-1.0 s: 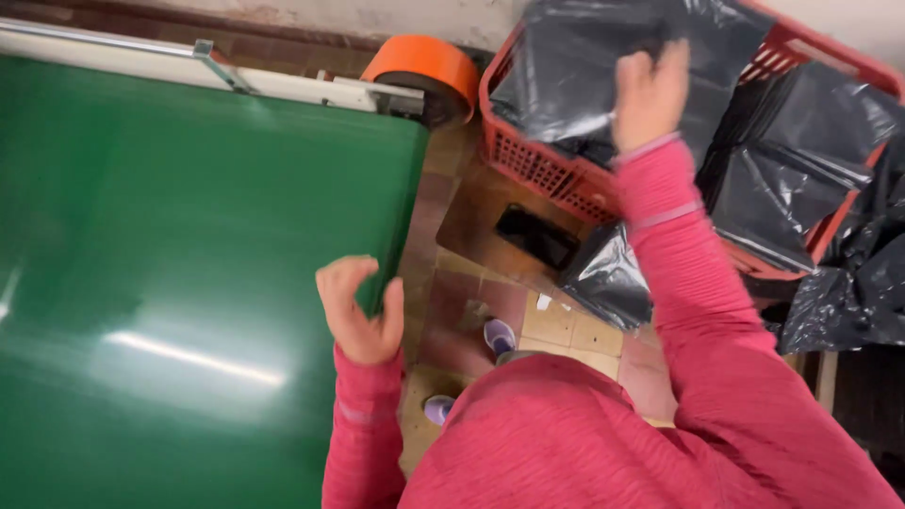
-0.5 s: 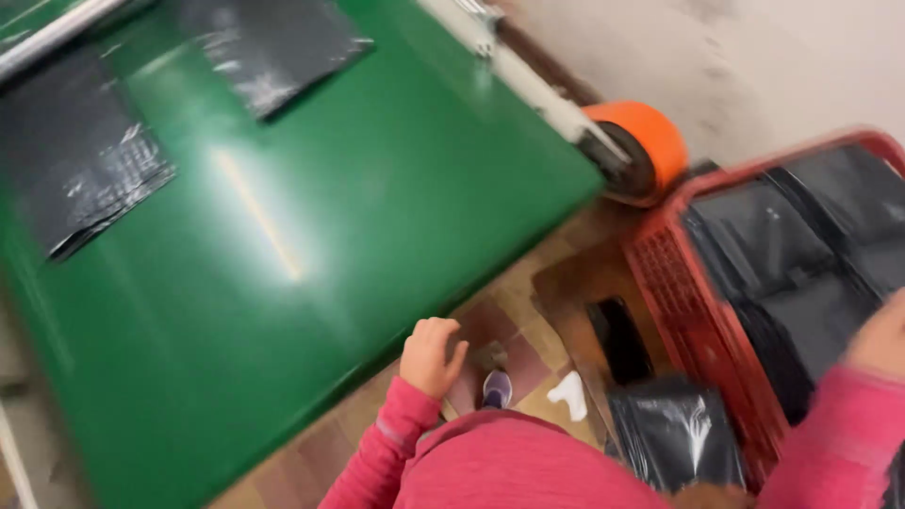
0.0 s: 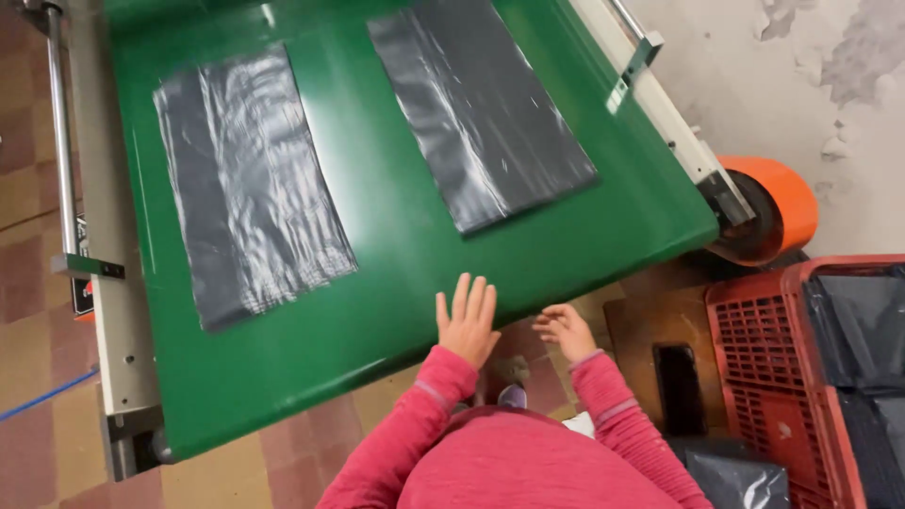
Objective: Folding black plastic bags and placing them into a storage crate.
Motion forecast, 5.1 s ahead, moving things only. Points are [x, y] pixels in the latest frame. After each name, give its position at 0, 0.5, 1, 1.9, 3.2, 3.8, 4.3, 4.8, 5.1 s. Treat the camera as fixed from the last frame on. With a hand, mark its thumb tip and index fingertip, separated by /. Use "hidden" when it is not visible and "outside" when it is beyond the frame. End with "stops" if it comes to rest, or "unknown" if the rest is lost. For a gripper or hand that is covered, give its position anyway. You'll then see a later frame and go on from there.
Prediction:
black plastic bag: [478, 110] [493, 223] [482, 186] [493, 191] [494, 210] [477, 211] [481, 249] stops
black plastic bag: [252, 187] [252, 187] [252, 187] [252, 187] [252, 187] [252, 187] [252, 187] [252, 187] [238, 299]
left hand: [497, 332]/[491, 284] [505, 339]/[508, 324] [397, 122]/[396, 120] [449, 181]/[477, 171] [445, 191]/[452, 217] [428, 237]/[421, 227] [266, 405]/[235, 375] [238, 431]/[238, 421] [225, 458]/[222, 438]
right hand: [551, 317]/[547, 306] [623, 303]/[619, 282] [546, 148]/[556, 142] [556, 165]/[552, 151] [518, 242]/[513, 239] [444, 234]/[437, 202] [357, 381]/[333, 340] [330, 380]/[303, 370] [359, 393]/[346, 385]

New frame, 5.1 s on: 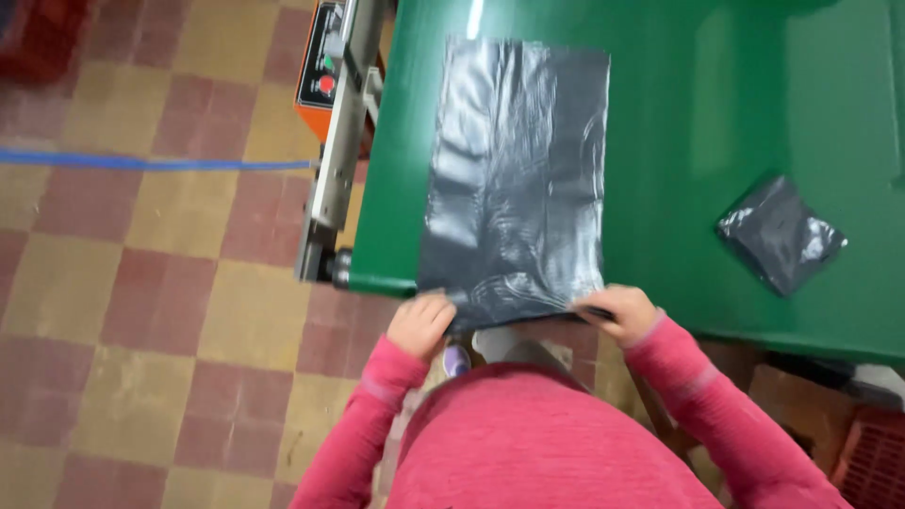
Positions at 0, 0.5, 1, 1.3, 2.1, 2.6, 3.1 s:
black plastic bag: [518, 184] [537, 190] [543, 173] [548, 180] [572, 198] [574, 216] [643, 216]
left hand: [449, 327]/[455, 309] [484, 111]/[477, 103] [508, 123]/[515, 129] [436, 134]/[470, 137] [517, 251]/[517, 240] [548, 192]/[540, 191] [656, 191]/[643, 182]
right hand: [587, 317]/[577, 305] [619, 127]/[624, 122] [604, 123]/[610, 108] [617, 198]/[615, 186] [552, 254]/[550, 226] [595, 239]/[588, 230] [665, 235]/[673, 230]

